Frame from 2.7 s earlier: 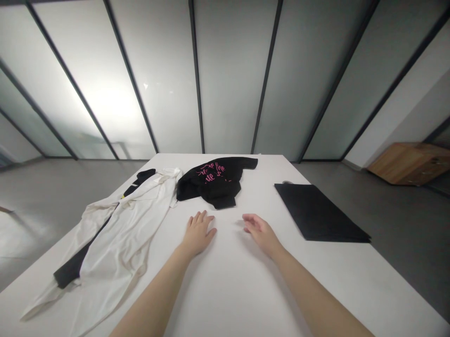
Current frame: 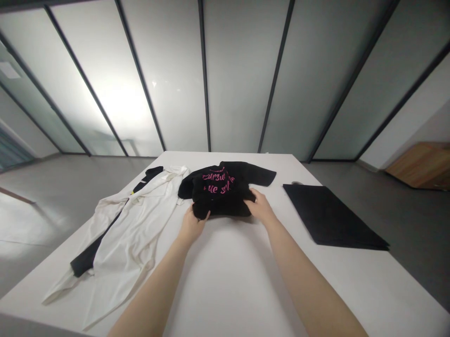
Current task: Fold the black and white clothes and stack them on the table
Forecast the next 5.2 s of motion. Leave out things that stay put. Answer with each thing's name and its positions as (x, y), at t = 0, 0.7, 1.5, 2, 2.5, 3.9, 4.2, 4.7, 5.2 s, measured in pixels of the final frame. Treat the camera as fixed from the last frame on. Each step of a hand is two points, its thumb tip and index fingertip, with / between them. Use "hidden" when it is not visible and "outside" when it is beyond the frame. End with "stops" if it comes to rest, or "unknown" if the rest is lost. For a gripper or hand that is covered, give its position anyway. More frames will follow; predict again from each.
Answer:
black T-shirt with pink lettering: (222, 189) (227, 198) (227, 203) (228, 194) (232, 205) (231, 216) (236, 227) (240, 211) (240, 209)
left hand: (208, 212)/(205, 204) (209, 219)/(216, 213) (207, 236)/(211, 235) (198, 210)/(195, 197) (192, 201)/(200, 202) (208, 248)/(207, 243) (209, 241)/(202, 242) (216, 247)/(216, 223) (199, 222)/(205, 207)

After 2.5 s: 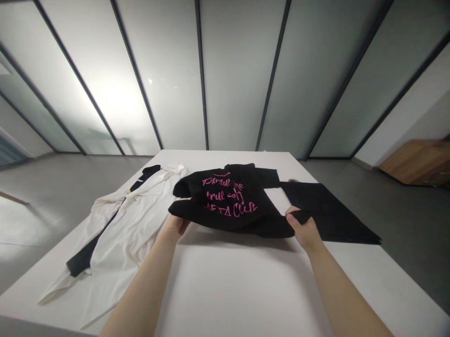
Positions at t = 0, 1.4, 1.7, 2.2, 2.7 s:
black T-shirt with pink lettering: (229, 202) (229, 214) (233, 224) (238, 208) (238, 207)
left hand: (190, 199)/(198, 200) (206, 245)/(205, 240) (207, 239)/(201, 240) (214, 244)/(214, 220) (198, 220)/(203, 205)
right hand: (285, 213)/(288, 222) (279, 219)/(275, 214) (283, 237)/(276, 232) (300, 208)/(289, 201) (276, 213)/(269, 210)

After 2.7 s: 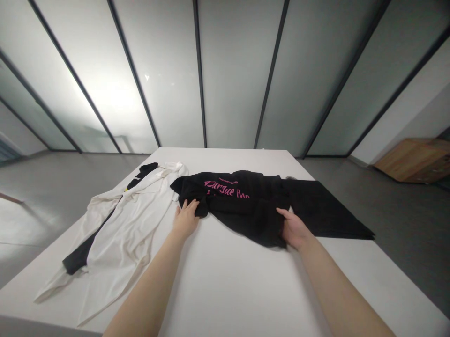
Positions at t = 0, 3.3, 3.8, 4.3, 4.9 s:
black T-shirt with pink lettering: (236, 204) (234, 224) (233, 233) (233, 240) (234, 245)
left hand: (195, 217)/(201, 203) (176, 202)/(186, 200) unknown
right hand: (273, 210)/(266, 207) (287, 211)/(276, 208) (290, 210)/(275, 219) unknown

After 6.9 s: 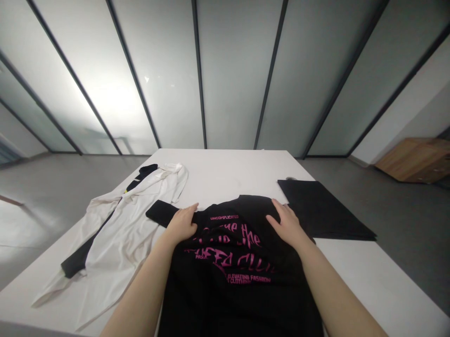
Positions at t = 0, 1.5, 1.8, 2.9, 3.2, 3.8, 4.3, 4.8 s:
black T-shirt with pink lettering: (234, 260) (235, 265) (235, 266) (232, 255) (232, 250) (231, 233) (229, 241) (229, 249)
left hand: (192, 222)/(199, 206) (204, 223)/(198, 227) (202, 221)/(198, 229) (168, 194)/(167, 186) (162, 200)/(157, 189) (209, 185)/(203, 179) (200, 210)/(194, 202) (197, 225)/(191, 214)
right hand: (269, 215)/(269, 204) (271, 219)/(269, 210) (268, 221)/(269, 221) (282, 210)/(277, 201) (293, 212)/(291, 202) (244, 194)/(246, 184) (243, 207)/(243, 199) (247, 224)/(249, 212)

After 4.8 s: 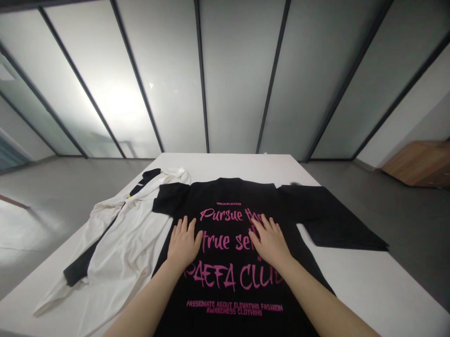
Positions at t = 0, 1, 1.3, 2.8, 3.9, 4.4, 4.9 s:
left hand: (199, 232)/(193, 220) (214, 206)/(207, 198) (192, 201)/(186, 195) (162, 190)/(153, 184) (200, 200)/(198, 192) (216, 210)/(217, 205) (212, 207)/(210, 198)
right hand: (250, 231)/(252, 219) (240, 208)/(246, 199) (260, 200)/(266, 194) stops

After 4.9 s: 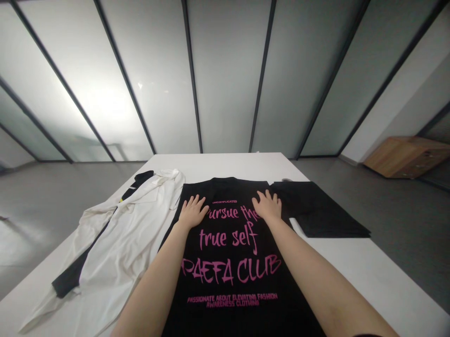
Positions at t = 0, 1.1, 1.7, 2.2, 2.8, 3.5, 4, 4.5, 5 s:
left hand: (207, 207)/(205, 198) (181, 202)/(179, 192) (178, 202)/(180, 197) (205, 207)/(200, 198) (204, 207)/(200, 198) unknown
right hand: (254, 198)/(258, 192) (255, 199)/(257, 193) (242, 205)/(243, 197) (284, 198)/(295, 196) (286, 191)/(297, 189) (265, 189)/(262, 184) (257, 198)/(256, 199) (251, 195)/(251, 194) (254, 192)/(253, 187)

